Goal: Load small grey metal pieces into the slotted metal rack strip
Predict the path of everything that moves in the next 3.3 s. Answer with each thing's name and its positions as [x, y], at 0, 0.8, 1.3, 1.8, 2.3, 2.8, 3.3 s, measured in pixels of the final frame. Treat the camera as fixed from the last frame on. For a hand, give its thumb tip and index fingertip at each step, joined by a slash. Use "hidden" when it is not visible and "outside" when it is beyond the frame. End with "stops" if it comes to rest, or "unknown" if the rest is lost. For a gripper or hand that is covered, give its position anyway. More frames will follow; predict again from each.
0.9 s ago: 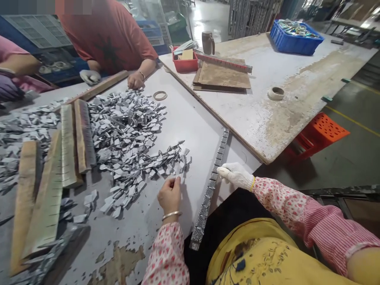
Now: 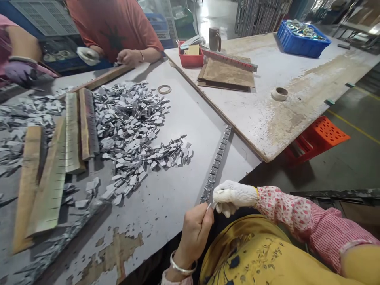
small grey metal piece: [211, 206] [211, 173] [212, 178] hidden hidden hidden hidden
small grey metal piece: hidden hidden hidden hidden [187, 178] [202, 210] [214, 207]
left hand: [211, 207]/[210, 226] [212, 203]/[208, 187] [212, 204]/[208, 187] [193, 177]/[188, 171] [183, 178]/[187, 188] [191, 209]/[198, 221] [212, 204]/[212, 224]
right hand: [211, 200]/[218, 211] [209, 170]/[221, 173] [210, 173]/[222, 176] [207, 176]/[220, 177] [195, 182]/[187, 177] [201, 193]/[205, 212] [209, 195]/[221, 216]

